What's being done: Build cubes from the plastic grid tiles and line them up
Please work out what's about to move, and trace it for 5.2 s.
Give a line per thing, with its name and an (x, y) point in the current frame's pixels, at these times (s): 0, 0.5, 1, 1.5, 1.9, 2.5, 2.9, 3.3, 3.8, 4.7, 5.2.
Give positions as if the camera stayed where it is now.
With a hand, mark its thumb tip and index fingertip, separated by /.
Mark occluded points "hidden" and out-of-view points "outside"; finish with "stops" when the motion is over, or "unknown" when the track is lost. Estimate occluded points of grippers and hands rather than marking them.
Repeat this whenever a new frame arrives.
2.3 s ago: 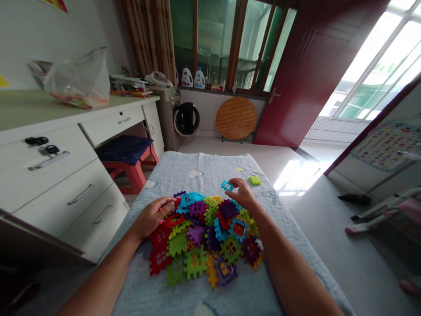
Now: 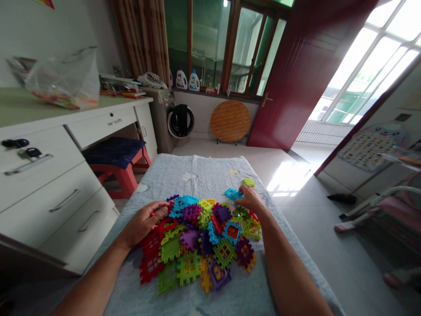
light blue grid tile: (233, 194) (231, 192) (230, 192) (239, 191) (239, 191) (236, 184) stops
right hand: (237, 200)/(239, 192) (231, 199)/(233, 191) (230, 198)/(232, 191) (244, 189)/(247, 182) (244, 199)/(236, 187) (241, 185)/(237, 173) (241, 189)/(235, 178) (242, 188)/(237, 179) (252, 190)/(245, 179) unknown

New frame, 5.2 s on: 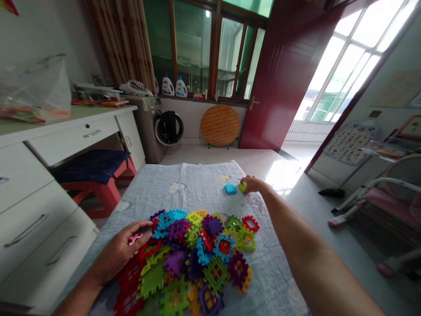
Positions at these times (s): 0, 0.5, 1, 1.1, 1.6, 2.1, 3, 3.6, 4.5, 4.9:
right hand: (246, 194)/(240, 183) (233, 196)/(226, 188) (235, 197)/(230, 184) (236, 203)/(231, 193) (234, 222)/(228, 218) (233, 205)/(231, 203) (239, 221)/(238, 218) (235, 222)/(230, 218) (238, 203)/(235, 198) (236, 218)/(232, 206)

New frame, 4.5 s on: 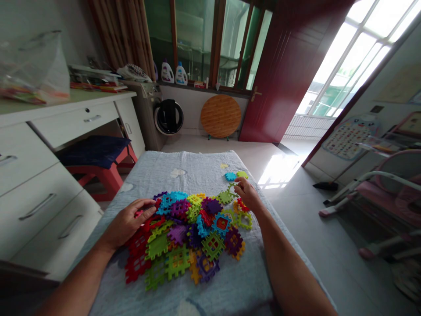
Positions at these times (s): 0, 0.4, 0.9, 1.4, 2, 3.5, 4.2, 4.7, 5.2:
green window tile: (225, 197) (225, 197) (225, 198) (225, 198) (221, 198) (217, 177) stops
right hand: (235, 188)/(233, 183) (233, 201)/(230, 191) (229, 205)/(221, 192) (231, 205)/(220, 192) (229, 204)/(220, 195) (222, 184)/(216, 177) (233, 182)/(226, 174) (230, 183)/(222, 172) (219, 185)/(214, 176)

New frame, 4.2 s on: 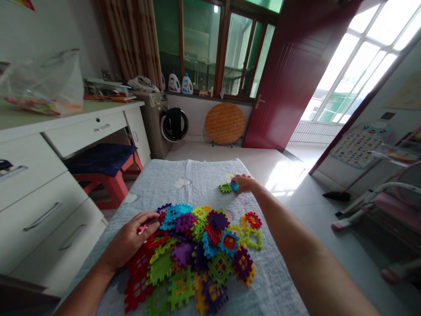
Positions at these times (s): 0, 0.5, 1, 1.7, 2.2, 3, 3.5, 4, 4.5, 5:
solid purple tile: (217, 220) (217, 220) (217, 220) (217, 220) (217, 220) (217, 220) (217, 218) (232, 206) stops
right hand: (240, 193)/(232, 184) (237, 194)/(228, 182) (225, 196)/(220, 186) (239, 194)/(233, 185) (238, 194)/(232, 185) (226, 198)/(220, 185) (221, 222)/(219, 213) (235, 206)/(233, 200) (217, 221)/(220, 210) (224, 209)/(224, 209)

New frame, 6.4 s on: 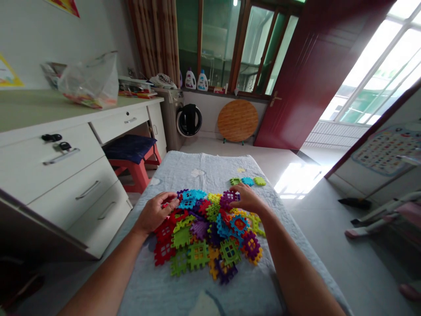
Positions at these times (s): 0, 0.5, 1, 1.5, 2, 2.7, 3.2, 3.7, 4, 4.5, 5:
magenta window tile: (230, 197) (226, 201) (223, 182) stops
right hand: (230, 205)/(230, 192) (225, 210)/(227, 198) (225, 188)/(223, 178) (226, 187)/(223, 177) (225, 189)/(221, 179) (238, 187)/(232, 175) (237, 187)/(232, 179) (227, 187)/(223, 176) (224, 189)/(221, 178) (246, 200)/(243, 193) (236, 231)/(232, 213)

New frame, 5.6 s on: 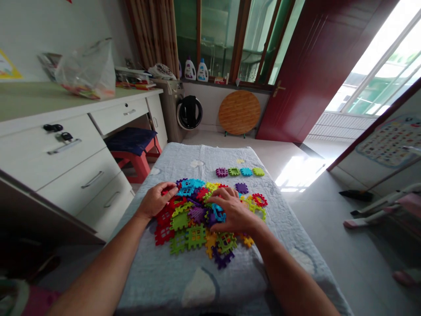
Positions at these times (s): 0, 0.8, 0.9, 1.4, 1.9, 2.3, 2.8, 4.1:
solid purple tile: (241, 188) (238, 183) (239, 183) (237, 186) (241, 185) (242, 187) (242, 185) (210, 169)
light blue frame tile: (217, 213) (233, 222) (233, 222) (233, 222) (233, 222) (233, 222) (233, 222) hidden
right hand: (213, 228)/(207, 203) (241, 183)/(242, 174) (243, 182)/(243, 174) (245, 188)/(238, 179) (247, 185)/(244, 178) (250, 189)/(248, 181) (245, 193)/(240, 182) (212, 175)/(211, 166)

